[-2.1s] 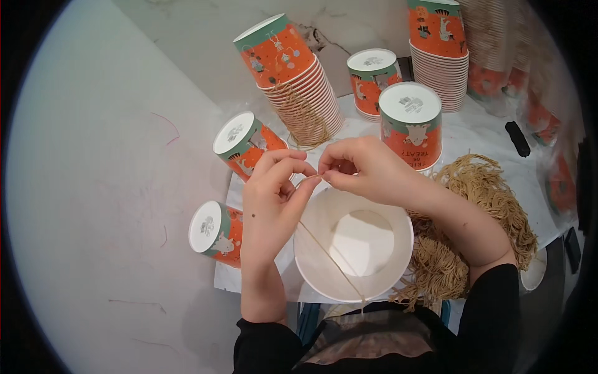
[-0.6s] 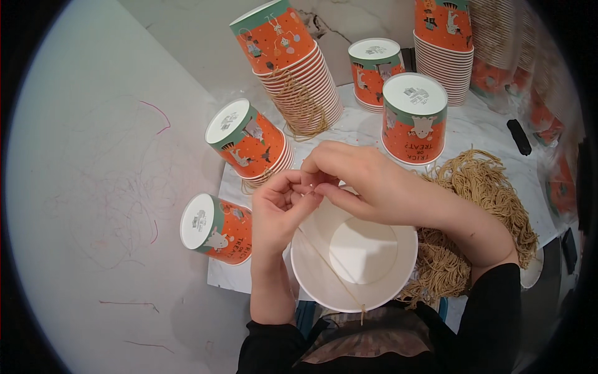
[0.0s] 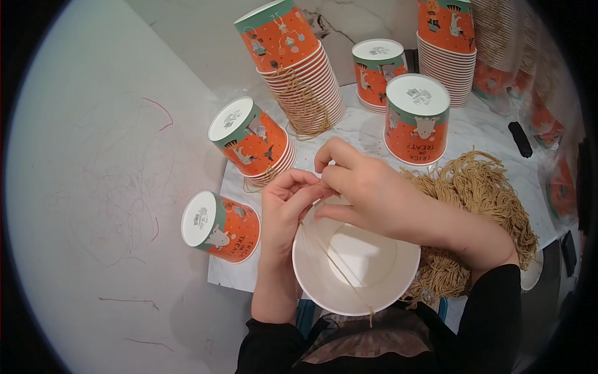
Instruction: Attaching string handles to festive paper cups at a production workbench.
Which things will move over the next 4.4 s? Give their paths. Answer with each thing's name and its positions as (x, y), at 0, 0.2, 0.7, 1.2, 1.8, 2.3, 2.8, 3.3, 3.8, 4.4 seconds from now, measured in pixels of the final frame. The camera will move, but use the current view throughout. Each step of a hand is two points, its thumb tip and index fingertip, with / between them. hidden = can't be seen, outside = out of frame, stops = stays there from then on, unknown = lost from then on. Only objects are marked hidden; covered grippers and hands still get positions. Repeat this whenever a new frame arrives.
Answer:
orange and green paper cup: (356, 256) (354, 254) (352, 248) (355, 247) (355, 243) stops
tan string: (334, 263) (332, 262) (328, 255) (333, 253) (332, 248) (336, 250) (339, 246) (338, 247) (341, 250) (335, 246)
left hand: (316, 188)/(318, 181) (316, 184)/(317, 179) (316, 178)/(313, 175) (319, 176)/(322, 167) (316, 175)/(315, 168) (317, 176)/(315, 174) (318, 174)/(311, 172) (319, 181)/(319, 173) (319, 172)/(321, 172) (305, 165)/(310, 168)
right hand: (324, 211)/(333, 191) (329, 198)/(330, 183) (338, 186)/(335, 170) (334, 181)/(332, 171) (329, 174)/(331, 170) (332, 176)/(334, 167) (332, 177)/(337, 170) (330, 176)/(333, 177) (333, 183)/(341, 175) (347, 182)/(353, 175)

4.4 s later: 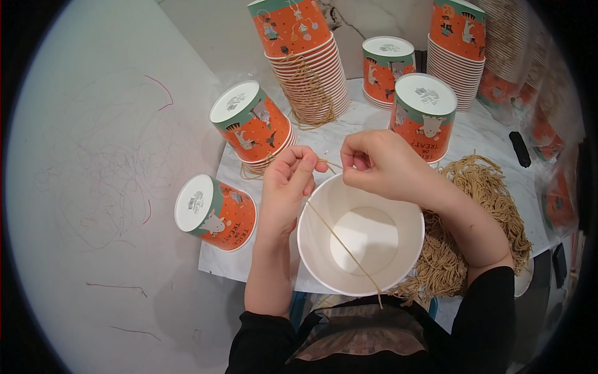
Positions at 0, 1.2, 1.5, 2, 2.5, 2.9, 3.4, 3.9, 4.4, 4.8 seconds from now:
tan string: (336, 237) (347, 227) (342, 231) (342, 232) (343, 228) (346, 227) (333, 228) (323, 231) (341, 231) (344, 231)
left hand: (311, 152)/(315, 156) (318, 153)/(325, 155) (324, 158)/(330, 159) (329, 161)/(330, 166) (321, 156)/(323, 151) (323, 161)/(318, 152) (295, 162)/(285, 169) (284, 160)/(278, 166) (324, 160)/(318, 155) (334, 169)/(337, 174)
right hand: (353, 173)/(358, 166) (340, 172)/(346, 169) (342, 161)/(347, 163) (349, 169)/(351, 169) (339, 157)/(340, 162) (340, 168)/(342, 175) (346, 168)/(344, 174) (337, 164)/(336, 180) (341, 171)/(338, 177) (344, 169)/(342, 175)

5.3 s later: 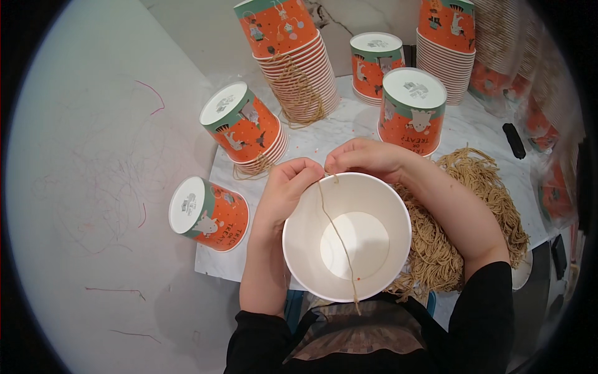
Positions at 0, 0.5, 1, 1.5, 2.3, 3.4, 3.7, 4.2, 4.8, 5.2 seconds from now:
orange and green paper cup: (347, 237) (348, 238) (348, 225) (354, 214) (331, 124) (206, 90) (217, 104) (236, 116) stops
tan string: (336, 231) (328, 233) (323, 229) (337, 217) (310, 174) (231, 127) (231, 127) hidden hidden hidden
orange and green paper cup: (208, 214) (208, 214) (208, 214) (208, 214) (208, 214) (208, 214) (208, 214) (208, 214) (209, 209) (256, 196)
left hand: (319, 168)/(324, 176) (311, 168)/(317, 178) (309, 165)/(313, 175) (317, 159)/(323, 168) (253, 141)/(279, 115) (177, 114)/(196, 117) (175, 115)/(198, 127) (166, 239)/(152, 224) (221, 233)/(186, 228) (238, 239)/(233, 223)
right hand: (333, 171)/(332, 178) (341, 174)/(336, 178) (338, 161)/(338, 164) (400, 183)/(378, 170) (370, 114)/(363, 98) (210, 90)/(217, 47) (221, 104)/(233, 58) (237, 121)/(251, 74) (384, 186)/(383, 173) (499, 230)/(499, 222)

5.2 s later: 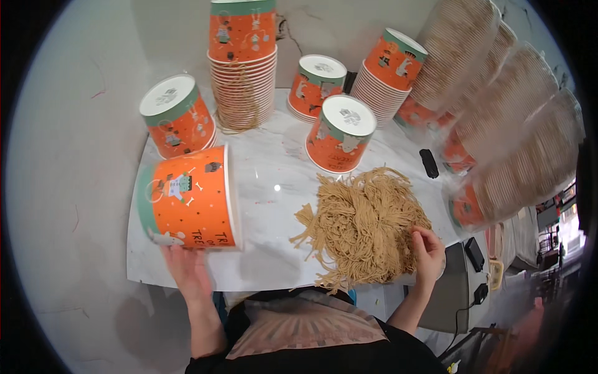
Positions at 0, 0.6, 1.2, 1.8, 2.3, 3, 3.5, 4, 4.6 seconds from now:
orange and green paper cup: (189, 199) (240, 187) (244, 193) (245, 172) (245, 172) (245, 172) (245, 154) (261, 181) (264, 185)
tan string: hidden hidden (396, 150) (294, 237) (300, 250) (297, 249) (416, 151) (289, 168) (266, 188)
left hand: (175, 244)/(165, 227) (220, 230)/(216, 217) (228, 238)/(227, 226) (289, 258)/(287, 238) (292, 251)/(296, 244) (287, 250)/(291, 233) (267, 188)/(267, 174) (253, 196)/(235, 189) (271, 218)/(257, 185)
right hand: (413, 233)/(412, 227) (379, 211)/(382, 208) (407, 127)/(403, 131) (296, 217)/(293, 205) (294, 260)/(293, 229) (303, 259)/(301, 250) (413, 109)/(415, 104) (275, 171)/(273, 162) (283, 193)/(275, 183)

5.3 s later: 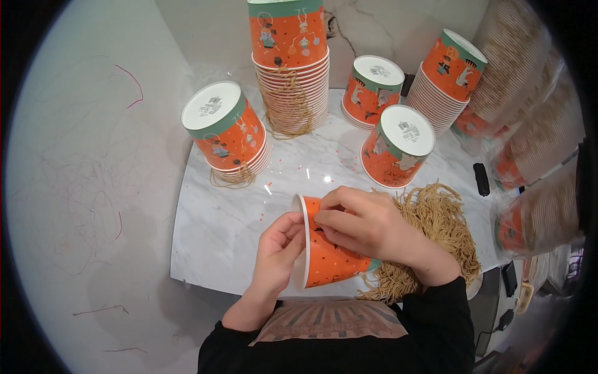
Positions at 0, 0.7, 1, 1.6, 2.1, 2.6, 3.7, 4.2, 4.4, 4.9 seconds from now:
orange and green paper cup: (329, 245) (333, 252) (342, 270) (356, 277) (349, 282) (351, 281) (349, 282) (347, 273) (348, 272) (343, 270)
tan string: (316, 225) (334, 223) (327, 226) (329, 217) (311, 237) (308, 240) (312, 224) (316, 219) (322, 212) (328, 216)
left hand: (304, 228)/(314, 215) (311, 233)/(312, 230) (314, 224)/(317, 222) (324, 206)/(325, 205) (310, 212)/(330, 214) (300, 212)/(298, 181) (306, 216)/(320, 216) (314, 216)/(325, 203) (307, 211)/(313, 193) (317, 206)/(323, 197)
right hand: (327, 229)/(328, 221) (357, 218)/(352, 211) (351, 230)/(347, 220) (340, 229)/(342, 221) (332, 241)/(334, 232) (331, 243)/(335, 235) (331, 240)/(329, 234) (337, 224)/(336, 221) (340, 212)/(339, 208) (338, 203)/(337, 198)

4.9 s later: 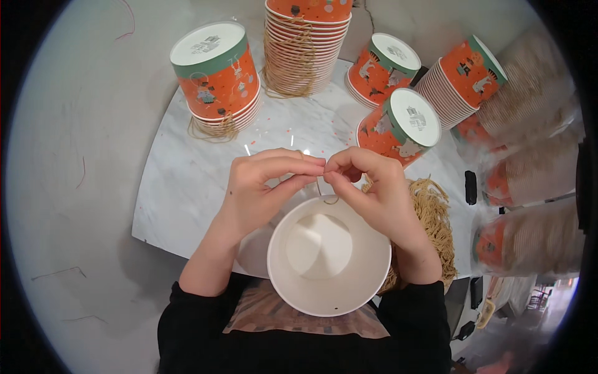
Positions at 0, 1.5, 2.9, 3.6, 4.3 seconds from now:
left hand: (307, 175)/(317, 166) (314, 178)/(311, 167) (311, 189)/(313, 188) (316, 193)/(317, 190) (318, 178)/(319, 171)
right hand: (334, 176)/(332, 170) (327, 197)/(329, 185) (328, 207)/(321, 189) (330, 209)/(320, 188) (333, 177)/(332, 168)

